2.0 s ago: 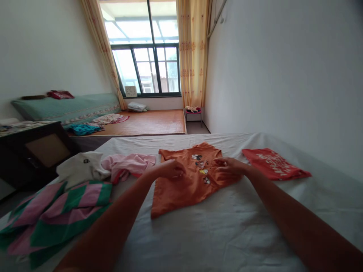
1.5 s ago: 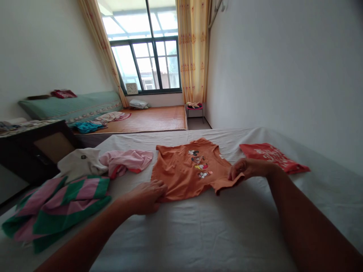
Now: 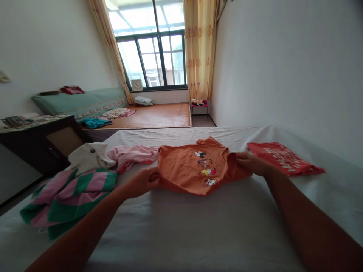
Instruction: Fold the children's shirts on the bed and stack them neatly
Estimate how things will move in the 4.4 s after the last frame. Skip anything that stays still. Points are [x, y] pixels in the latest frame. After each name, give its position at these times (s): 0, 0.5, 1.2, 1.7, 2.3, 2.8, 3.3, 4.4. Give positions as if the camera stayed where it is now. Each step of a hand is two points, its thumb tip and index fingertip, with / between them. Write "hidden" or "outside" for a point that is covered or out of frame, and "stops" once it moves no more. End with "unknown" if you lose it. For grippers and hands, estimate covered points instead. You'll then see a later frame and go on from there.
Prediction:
orange cartoon T-shirt: [193, 169] [194, 162] [193, 163] [194, 163] [197, 161] [192, 162] [190, 161] [185, 163]
left hand: [159, 180]/[158, 181] [164, 170]/[164, 158] [163, 168]/[166, 160] [166, 172]/[173, 166] [190, 167]/[185, 171] [208, 157]/[207, 157] [207, 156]/[208, 149] [203, 154]/[204, 152]
right hand: [230, 159]/[224, 163] [232, 163]/[229, 156] [228, 159]/[223, 157] [224, 158]/[218, 153] [225, 154]/[225, 154] [226, 156]/[226, 155] [229, 152]/[229, 151] [218, 159]/[215, 161]

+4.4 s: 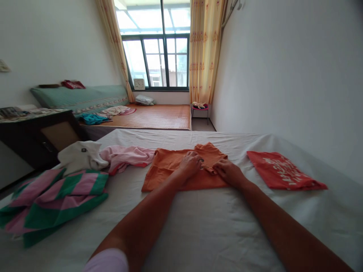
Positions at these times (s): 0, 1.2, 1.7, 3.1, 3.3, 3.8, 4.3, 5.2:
orange cartoon T-shirt: [181, 169] [186, 171] [187, 170] [193, 174] [191, 173] stops
left hand: [201, 162]/[203, 159] [155, 152]/[155, 144] [153, 153]/[154, 147] [199, 171]/[205, 169] [209, 172]/[212, 170] [210, 176]/[209, 176] [202, 164]/[204, 158] [206, 164]/[208, 162]
right hand: [217, 168]/[214, 169] [215, 169]/[214, 168] [222, 164]/[221, 165] [232, 177]/[222, 165] [228, 168]/[223, 166] [230, 173]/[226, 171] [225, 162]/[226, 162] [219, 160]/[220, 162]

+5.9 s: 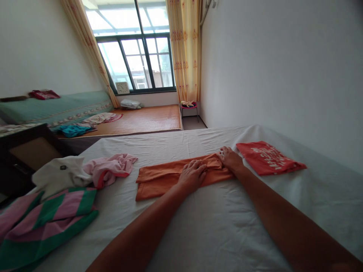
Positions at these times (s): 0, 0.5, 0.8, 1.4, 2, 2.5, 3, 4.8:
orange cartoon T-shirt: [184, 173] [184, 176] [181, 177] [186, 177] [188, 178] [202, 174] [223, 170] hidden
left hand: [206, 173]/[208, 166] [206, 175]/[207, 166] [193, 168]/[192, 162] [166, 176]/[164, 168] [147, 181]/[140, 182] [166, 164]/[165, 162] [222, 156]/[217, 154] [193, 176]/[192, 166]
right hand: [217, 155]/[219, 151] [218, 152]/[214, 149] [202, 168]/[196, 165] [203, 167]/[197, 163] [210, 153]/[203, 152] [231, 143]/[224, 147] [230, 142]/[224, 147] unknown

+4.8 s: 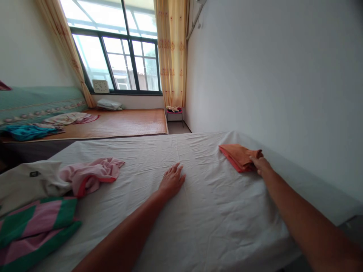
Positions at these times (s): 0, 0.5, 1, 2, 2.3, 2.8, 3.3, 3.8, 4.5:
pink T-shirt with red collar: [92, 175] [92, 175] [94, 175] [165, 178] [169, 163] [168, 170] [175, 182] [175, 185] [183, 172]
left hand: [184, 176]/[183, 167] [176, 180]/[179, 176] [108, 170]/[110, 170] [140, 187]/[146, 176] [139, 162]/[140, 163] [154, 175]/[156, 171] [135, 160]/[135, 156] [128, 174]/[131, 175] [157, 173]/[162, 167]

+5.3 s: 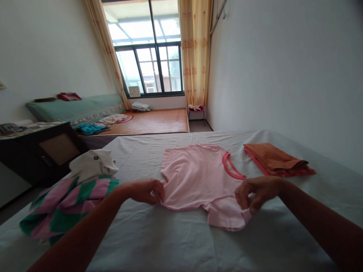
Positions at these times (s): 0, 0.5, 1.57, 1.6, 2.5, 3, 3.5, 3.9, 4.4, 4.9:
pink T-shirt with red collar: [200, 179] [198, 165] [198, 168] [198, 168] [200, 167] [198, 168] [199, 166] [198, 166] [198, 168] [194, 169]
left hand: [157, 202]/[163, 205] [167, 157]/[165, 155] [163, 168]/[164, 170] [165, 166]/[167, 167] [188, 168]/[189, 165] [204, 166]/[207, 160] [202, 165]/[208, 163] [213, 168]/[210, 172] [179, 156]/[180, 155] [167, 155]/[166, 154]
right hand: [256, 214]/[248, 211] [226, 151]/[227, 156] [228, 161]/[229, 162] [227, 161]/[227, 161] [224, 161]/[223, 156] [222, 163]/[223, 158] [230, 161]/[227, 160] [228, 166]/[223, 167] [223, 170]/[222, 172] [224, 171]/[220, 172]

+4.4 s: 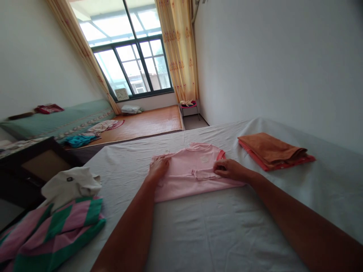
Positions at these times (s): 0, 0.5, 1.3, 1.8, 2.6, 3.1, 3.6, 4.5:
left hand: [169, 161]/[170, 159] [156, 161]/[156, 160] [153, 159]/[154, 154] [153, 159]/[154, 157] [148, 178]/[152, 177] [150, 175]/[153, 173] [190, 163]/[191, 155] [192, 170]/[195, 166]
right hand: [217, 172]/[216, 174] [218, 173]/[215, 174] [197, 146]/[199, 144] [197, 145]/[201, 145] [214, 171]/[210, 169] [211, 156]/[211, 157] [215, 158]/[211, 158] [203, 168]/[203, 158]

